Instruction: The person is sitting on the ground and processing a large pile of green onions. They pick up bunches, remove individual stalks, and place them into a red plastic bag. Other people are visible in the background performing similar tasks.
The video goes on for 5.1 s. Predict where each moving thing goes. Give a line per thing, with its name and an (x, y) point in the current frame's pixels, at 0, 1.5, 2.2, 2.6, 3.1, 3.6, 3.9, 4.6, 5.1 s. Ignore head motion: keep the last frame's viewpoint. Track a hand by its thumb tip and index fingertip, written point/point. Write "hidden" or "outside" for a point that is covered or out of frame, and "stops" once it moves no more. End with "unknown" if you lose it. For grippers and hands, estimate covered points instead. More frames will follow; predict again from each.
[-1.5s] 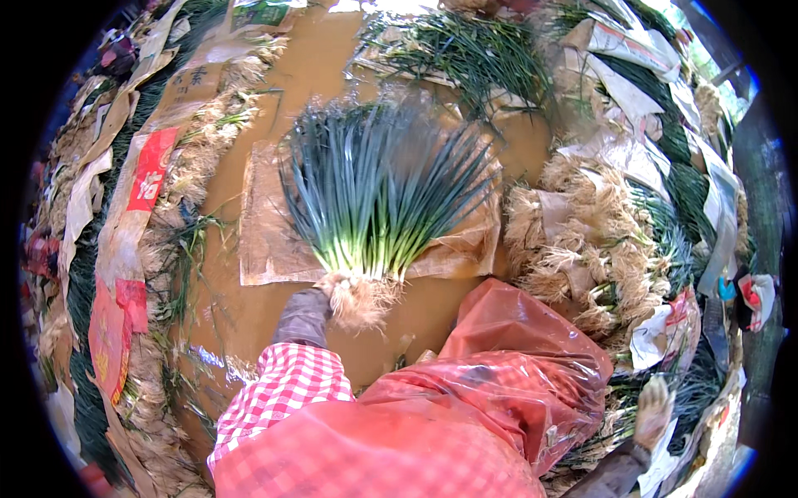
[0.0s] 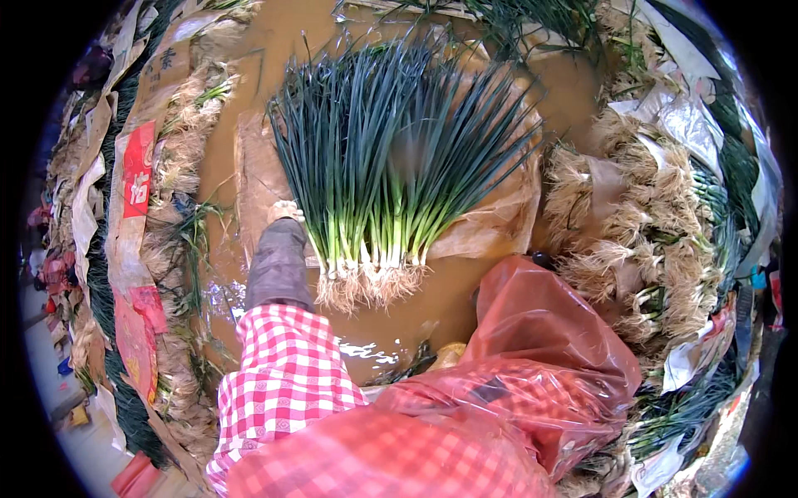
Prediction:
handful of green onions: hidden (652, 418) (655, 427) (643, 463) (633, 460) (631, 457) (629, 455) (649, 420) (616, 461)
left hand: (286, 212)/(288, 213) (388, 313)/(386, 309) (615, 402)/(622, 397) (598, 464)/(592, 462) (585, 463)/(580, 459) (583, 463)/(576, 465) (557, 481)/(549, 482) (600, 467)/(603, 460) (586, 466)/(581, 467)
right hand: (651, 446)/(646, 434) (574, 444)/(580, 438) (625, 417)/(628, 428) (608, 470)/(612, 459) (582, 493)/(582, 488) (579, 476)/(576, 470) (592, 453)/(595, 452) (608, 457)/(613, 445) outside/(569, 494)

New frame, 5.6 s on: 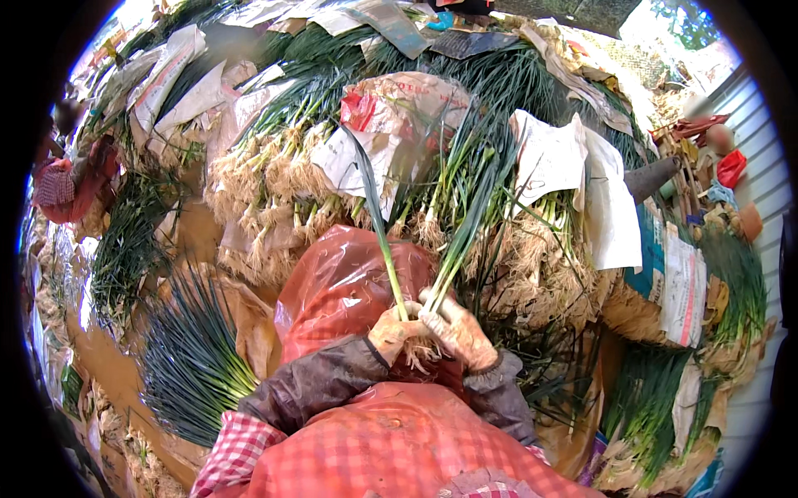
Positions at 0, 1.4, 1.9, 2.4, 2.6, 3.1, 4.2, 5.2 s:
handful of green onions: (430, 261) (414, 249) (409, 256) (415, 261) (409, 253) (395, 232) (435, 232) (430, 250)
left hand: (427, 324)/(432, 313) (422, 310)/(425, 288) (415, 315)/(428, 313) (423, 322)/(430, 318) (395, 311)/(427, 307) (397, 303)/(424, 286) (388, 290)/(393, 301) (414, 307)/(429, 320)
right hand: (430, 322)/(436, 297) (457, 282)/(445, 290) (459, 290)/(446, 298) (469, 332)/(474, 330) (450, 267)/(460, 275) (490, 231)/(494, 231) (453, 299)/(441, 306) (431, 326)/(430, 319)

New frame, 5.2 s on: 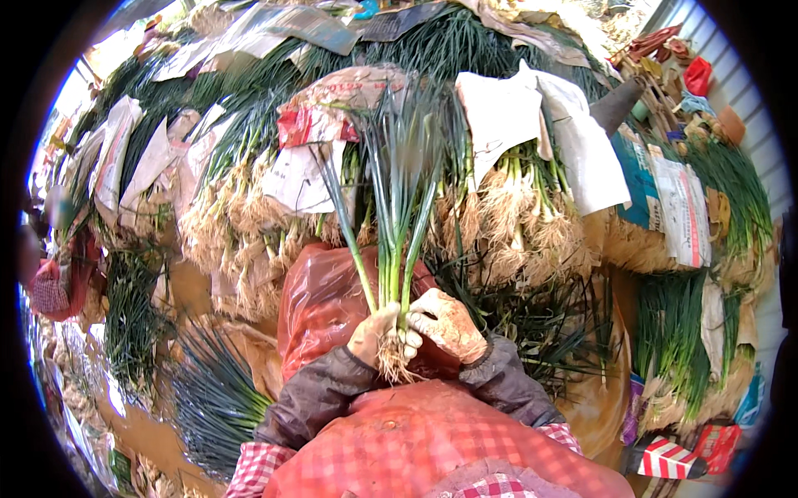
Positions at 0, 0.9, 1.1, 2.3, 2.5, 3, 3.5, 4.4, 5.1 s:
handful of green onions: (391, 249) (382, 217) (393, 203) (344, 239) (331, 241) (347, 252) (351, 256) (358, 258) (359, 260)
green onion stalk: hidden hidden hidden (463, 168) (443, 190) (418, 233) (411, 242) (407, 245) (426, 251)
left hand: (392, 310)/(413, 318) (424, 285)/(436, 289) (445, 271)/(447, 276) (371, 303)/(393, 287) (376, 298)/(389, 285) (389, 316)/(401, 319) (392, 315)/(403, 314) (384, 332)/(397, 329) (409, 341)/(404, 327)
right hand: (412, 326)/(411, 318) (442, 342)/(444, 336) (457, 308)/(454, 305) (459, 197)/(475, 202) (433, 245)/(438, 244) (413, 265)/(406, 273) (465, 315)/(478, 303) (426, 235)/(407, 243) (407, 309)/(417, 309)

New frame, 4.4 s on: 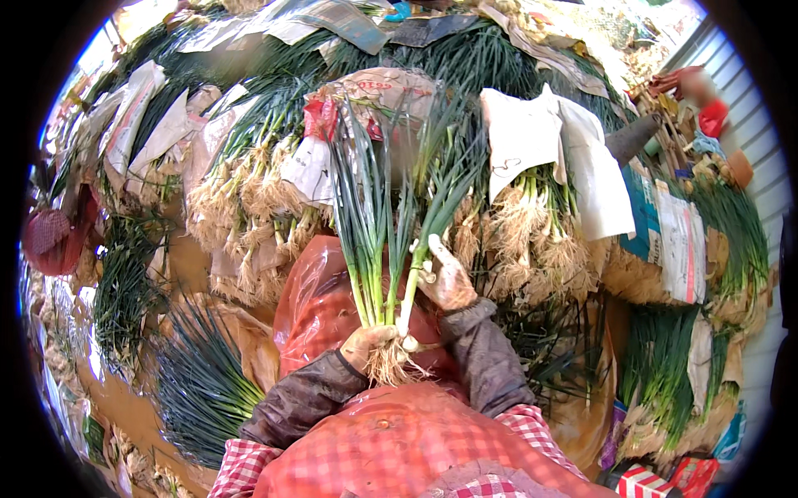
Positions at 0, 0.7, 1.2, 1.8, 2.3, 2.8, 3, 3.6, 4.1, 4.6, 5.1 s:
handful of green onions: (374, 255) (374, 257) (374, 261) (383, 258) (364, 251) (351, 244) (380, 243) (388, 257) (385, 250) (364, 229) (368, 242)
green onion stalk: (423, 249) (441, 257) (439, 261) (433, 256) (378, 251) (364, 244) hidden hidden hidden hidden hidden
green onion stalk: hidden hidden hidden hidden hidden (479, 203) (447, 246) (442, 263) (445, 245) (433, 228) (441, 241)
left hand: (390, 331)/(403, 329) (413, 343)/(410, 328) (412, 339)/(412, 328) (409, 332)/(421, 322) (386, 321)/(404, 307) (379, 313)/(397, 298) (406, 319)/(419, 312) (420, 334)/(435, 328) (428, 330)/(441, 323) (403, 310)/(420, 304) (407, 319)/(425, 313)
right hand: (442, 242)/(421, 247) (416, 310)/(425, 312) (412, 313)/(427, 298) (419, 297)/(419, 294) (464, 224)/(463, 231) (460, 241)/(462, 246) (426, 314)/(431, 308) (463, 299)/(448, 294) (459, 319)/(449, 314) (433, 282)/(426, 266) (424, 294)/(413, 301)

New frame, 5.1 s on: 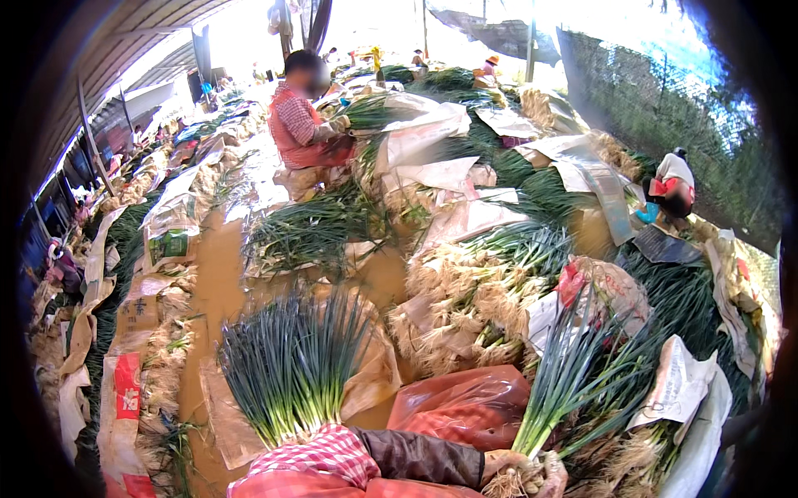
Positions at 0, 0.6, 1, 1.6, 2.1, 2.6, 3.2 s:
green onion stalk: (592, 433) (585, 439) (577, 430) (555, 430) hidden hidden hidden
green onion stalk: hidden hidden hidden hidden hidden (617, 412) (588, 424)
left hand: (526, 465)/(536, 470) (521, 454)/(529, 454) (516, 461)/(528, 469) (496, 451)/(505, 459) (500, 457)/(513, 466) (508, 446)/(518, 447) (522, 456)/(534, 459)
right hand: (554, 458)/(540, 457) (547, 494)/(544, 494) (562, 436)/(551, 442) (620, 445)/(613, 440) (560, 435)/(560, 434) (595, 440)/(594, 436) (526, 469)/(543, 455)

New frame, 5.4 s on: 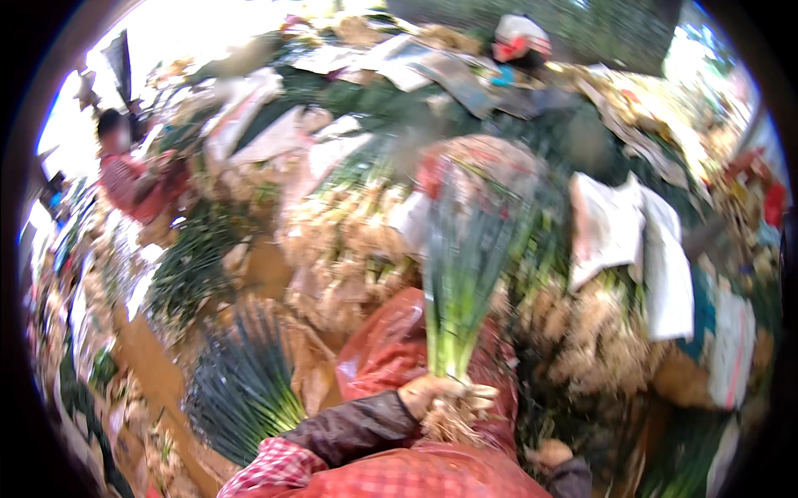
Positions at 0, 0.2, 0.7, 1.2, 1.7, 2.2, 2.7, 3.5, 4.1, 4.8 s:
handful of green onions: (456, 311) (455, 305) (457, 305) (463, 304) (463, 311) (461, 314) (459, 312) (479, 328) (473, 326) (475, 333)
few green onion stalks: hidden hidden (573, 255) (530, 316) (525, 326) (522, 336) (536, 333) (531, 340) (532, 349) (527, 345)
left hand: (462, 390)/(480, 384) (461, 383)/(473, 370) (456, 381)/(475, 367) (466, 377)/(481, 371) (471, 383)/(484, 372) (461, 381)/(482, 370) (465, 397)/(475, 390) (478, 403)/(484, 407) (470, 390)/(485, 398) (483, 388)/(484, 405)
right hand: (529, 457)/(538, 462) (536, 371)/(538, 362) (574, 286)/(578, 286) (501, 375)/(506, 366) (508, 351)/(507, 348) (563, 352)/(579, 339) (507, 353)/(498, 365) (511, 366)/(506, 371) (544, 412)/(548, 414) (491, 404)/(496, 407)

